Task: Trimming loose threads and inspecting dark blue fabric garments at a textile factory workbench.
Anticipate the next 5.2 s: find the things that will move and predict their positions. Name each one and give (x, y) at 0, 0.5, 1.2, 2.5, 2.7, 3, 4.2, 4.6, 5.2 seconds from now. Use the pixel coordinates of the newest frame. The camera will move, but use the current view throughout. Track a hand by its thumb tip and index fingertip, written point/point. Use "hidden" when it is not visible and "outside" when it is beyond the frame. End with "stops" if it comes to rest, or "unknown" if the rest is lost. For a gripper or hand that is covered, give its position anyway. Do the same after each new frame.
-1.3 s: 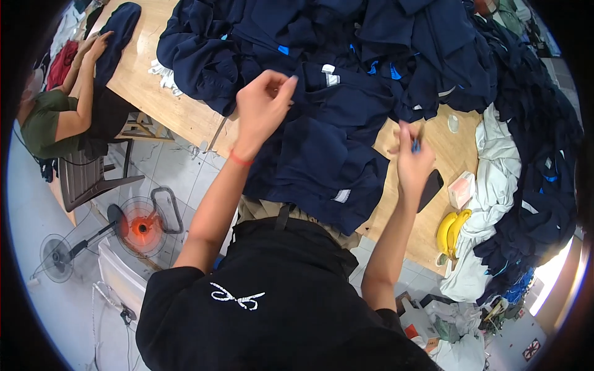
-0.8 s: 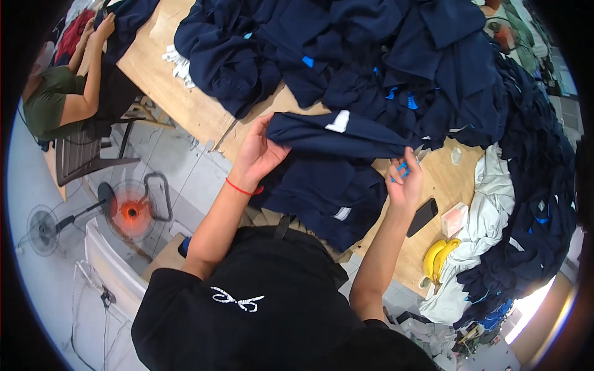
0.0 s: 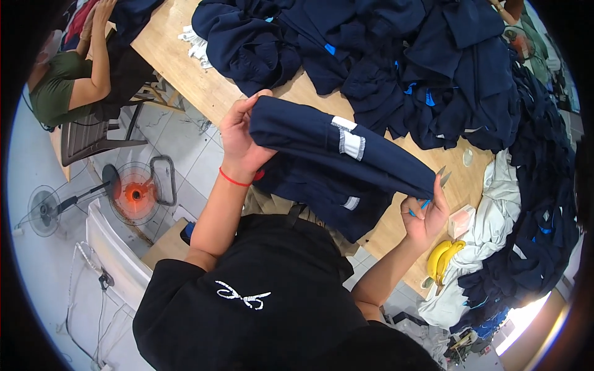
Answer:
navy shorts with white labels: (334, 162) (333, 166) (340, 154) (358, 150) (353, 149) (356, 144) (364, 145) (361, 146) (359, 144)
blue thread snips: (430, 196) (428, 204) (424, 192) (452, 221) (400, 213) (347, 173) (436, 226) (431, 232) (432, 233)
left hand: (256, 92)/(255, 110) (256, 98)/(264, 115) (236, 92)/(280, 74) (297, 110)/(295, 99) (273, 122)/(268, 113) (305, 144)/(289, 149) (272, 109)/(259, 91) (259, 109)/(257, 90) (244, 107)/(247, 82)
right hand: (438, 179)/(436, 177) (439, 185)/(435, 178) (430, 177)/(429, 157) (451, 200)/(453, 197) (391, 194)/(393, 191) (330, 167)/(345, 159) (447, 209)/(447, 208) (452, 216)/(450, 211) (456, 222)/(454, 212)

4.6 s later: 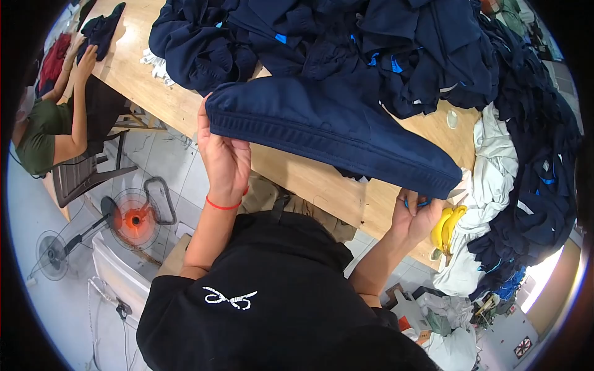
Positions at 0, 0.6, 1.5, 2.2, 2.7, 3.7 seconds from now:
navy shorts with white labels: (329, 128) (325, 126) (338, 127) (309, 138) (301, 138) (318, 128)
blue thread snips: (422, 203) (423, 204) (429, 205) hidden hidden (408, 187)
left hand: (218, 114)/(214, 96) (204, 115)/(203, 90) (234, 114)/(210, 102) (197, 107)/(213, 106) (179, 121)/(190, 125) (198, 102)/(219, 84)
right hand: (441, 183)/(438, 178) (447, 188)/(442, 178) (442, 188)/(443, 182) (428, 173)/(423, 170) (434, 170)/(427, 166) (424, 166)/(422, 164)

